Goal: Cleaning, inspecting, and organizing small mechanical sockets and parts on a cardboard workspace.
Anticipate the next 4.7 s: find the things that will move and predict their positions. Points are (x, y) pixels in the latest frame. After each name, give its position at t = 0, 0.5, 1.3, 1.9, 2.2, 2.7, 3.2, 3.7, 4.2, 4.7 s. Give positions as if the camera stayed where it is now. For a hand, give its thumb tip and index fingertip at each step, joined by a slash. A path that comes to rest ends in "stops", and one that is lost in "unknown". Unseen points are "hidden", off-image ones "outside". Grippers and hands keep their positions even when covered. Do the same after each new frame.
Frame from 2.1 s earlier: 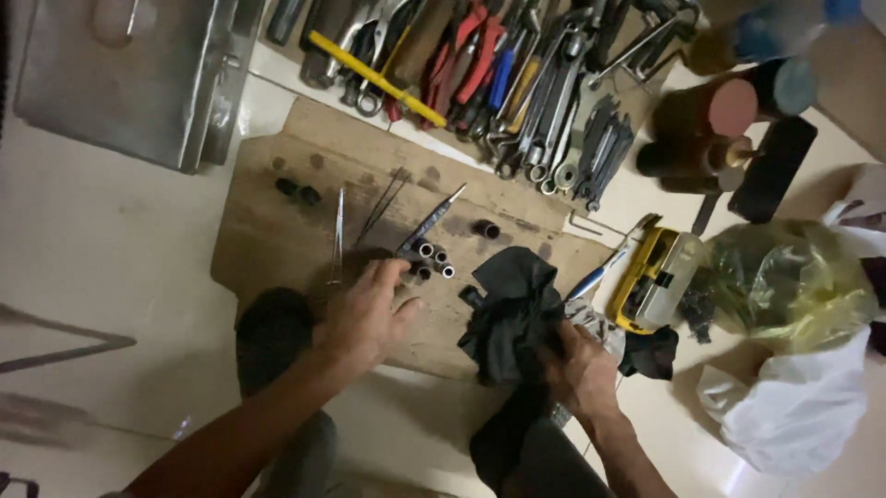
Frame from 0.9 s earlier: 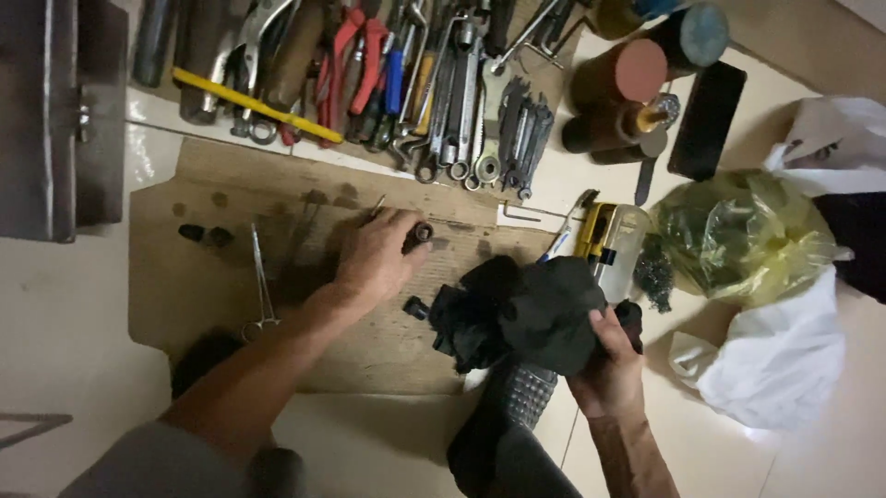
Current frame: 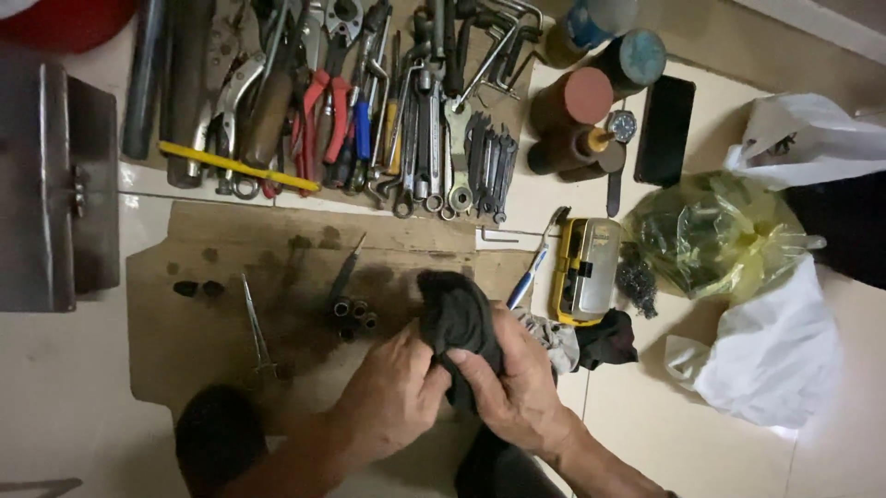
black cleaning rag: (460, 325) (472, 340) (471, 359) (485, 336) (474, 318) (474, 336) (490, 330) (472, 353) (457, 327) (456, 328)
large dark socket: hidden hidden hidden (423, 297) (423, 315) (429, 301) (435, 310) (445, 328) (401, 312) (378, 311)
left hand: (444, 365)/(452, 331) (448, 372)/(452, 387) (441, 363)/(447, 361) (410, 286)/(403, 298) (415, 294)/(424, 334) (415, 288)/(426, 319) (426, 313)/(442, 293) (454, 340)/(451, 320) (420, 326)/(413, 301) (382, 326)/(373, 284)
right hand: (461, 350)/(466, 326) (473, 373)/(492, 338) (464, 388)/(471, 375) (530, 286)/(502, 285) (472, 344)/(469, 300) (499, 289)/(462, 289) (509, 308)/(484, 299) (476, 321)/(465, 308) (468, 319)/(477, 287) (381, 315)/(393, 316)

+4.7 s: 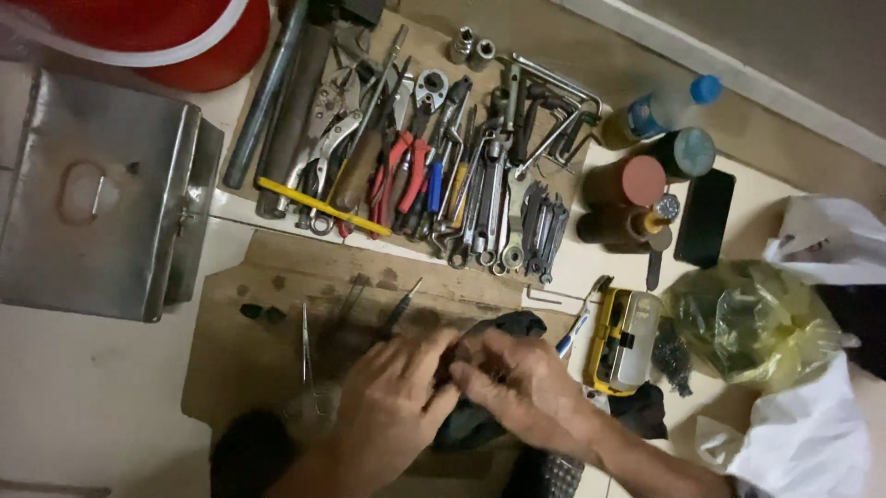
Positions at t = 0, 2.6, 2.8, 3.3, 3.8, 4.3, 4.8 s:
black cleaning rag: (496, 376) (496, 376) (496, 376) (496, 376) (624, 402) (603, 414) (593, 414)
large dark socket: (451, 360) (478, 59) stops
left hand: (454, 374)/(451, 334) (366, 425)/(365, 422) (371, 409)/(367, 392) (356, 422)/(345, 394) (376, 395)/(361, 376) (399, 366)/(383, 337) (403, 375)/(379, 362)
right hand: (460, 364)/(464, 366) (489, 56)/(494, 43) (481, 195)/(487, 186) (534, 402)/(546, 412) (718, 450)/(679, 397) (689, 440)/(655, 400) (659, 432)/(629, 408)

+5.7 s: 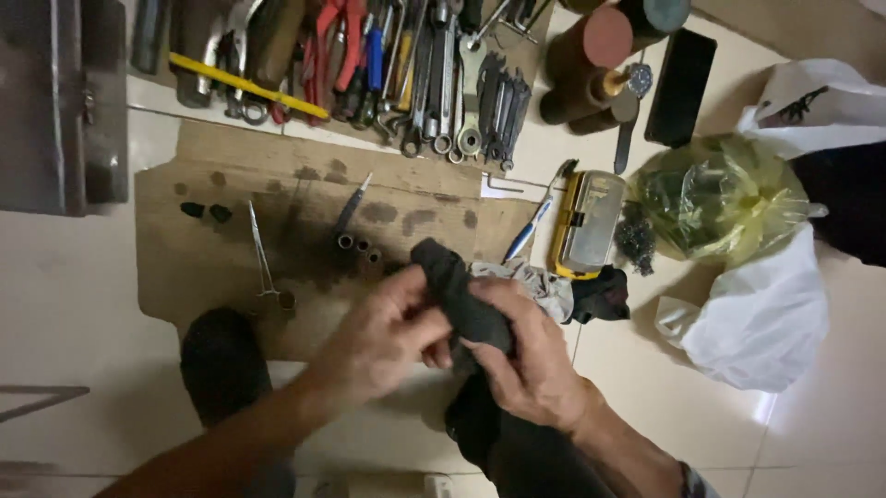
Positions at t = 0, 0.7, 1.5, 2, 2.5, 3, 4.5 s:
black cleaning rag: (464, 304) (481, 308) (474, 334) (476, 338) (474, 302) (459, 274) (486, 263)
dark steel socket: hidden hidden hidden (470, 297) (445, 280) hidden (346, 82)
left hand: (454, 317)/(456, 318) (471, 325)/(458, 333) (454, 328)/(462, 317) (458, 293)/(441, 317) (449, 294)/(449, 245) (438, 280)/(440, 275) (359, 91)/(363, 92)
right hand: (476, 344)/(477, 289) (487, 317)/(500, 285) (479, 315)/(477, 285) (512, 255)/(493, 256) (491, 270)/(471, 258) (492, 309)/(478, 271) (497, 284)/(517, 245)

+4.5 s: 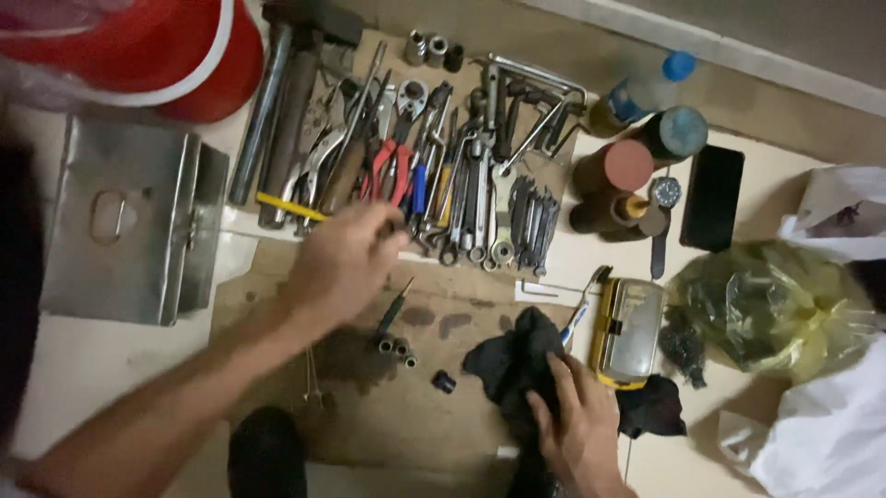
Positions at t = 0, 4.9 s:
dark steel socket: (392, 225) (456, 51)
left hand: (402, 232)/(406, 229) (449, 61)/(372, 34)

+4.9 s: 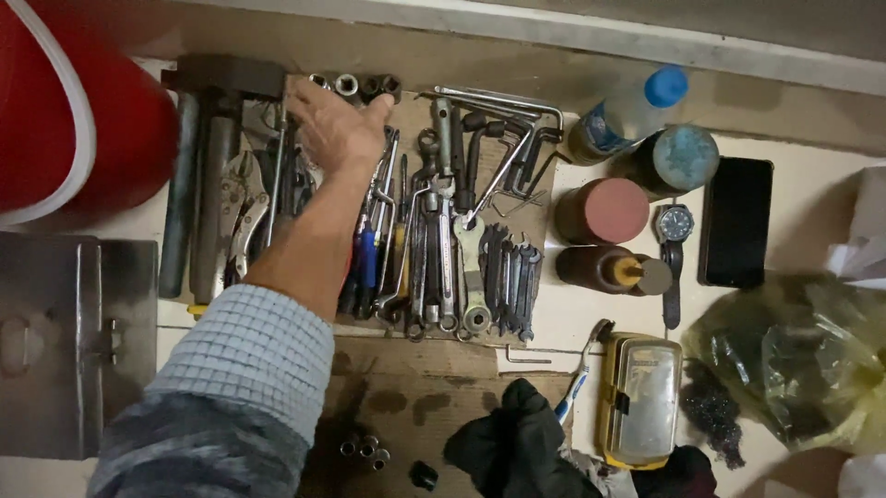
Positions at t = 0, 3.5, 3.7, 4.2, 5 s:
black cleaning rag: (515, 445) (515, 445) (515, 445) (513, 461) (509, 487)
dark steel socket: (390, 89) (369, 90) stops
left hand: (388, 99)/(291, 82) (378, 108)/(287, 57) (368, 126)/(289, 73) (264, 445)/(264, 423) (353, 475)/(347, 443)

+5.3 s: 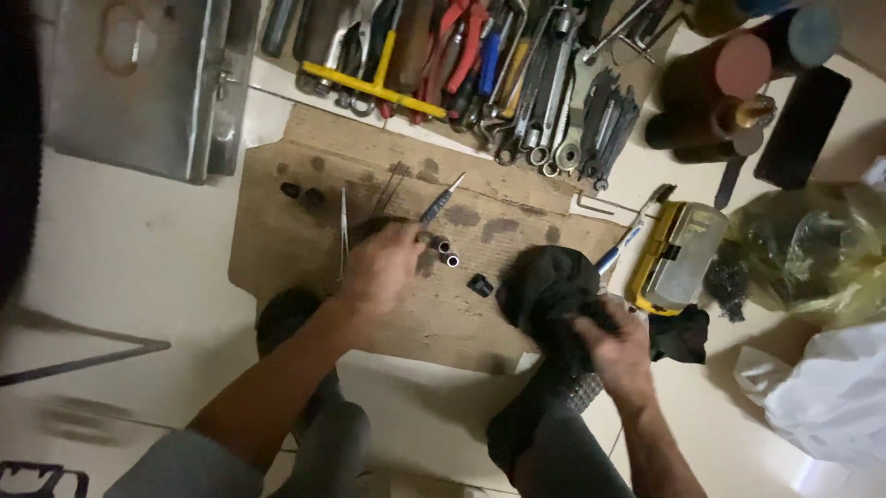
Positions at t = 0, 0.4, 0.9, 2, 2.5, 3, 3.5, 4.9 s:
black cleaning rag: (554, 297) (562, 290) (572, 345) (578, 370) (586, 379) (588, 308) (581, 346) (578, 382)
steel socket with shiny rim: (422, 238) (486, 265) (552, 317) hidden hidden (548, 292) hidden hidden
left hand: (424, 250)/(421, 232) (465, 263)/(473, 263) (544, 326)/(556, 314) (562, 323)/(547, 332) (588, 340)/(551, 339) (536, 261)/(526, 294) (561, 281)/(532, 320) (553, 361)/(541, 352)
right hand: (561, 319)/(569, 310) (583, 331)/(583, 298) (567, 321)/(568, 307) (572, 364)/(585, 320) (602, 323)/(590, 305) (616, 341)/(628, 295) (589, 339)/(579, 317) (572, 351)/(576, 334)

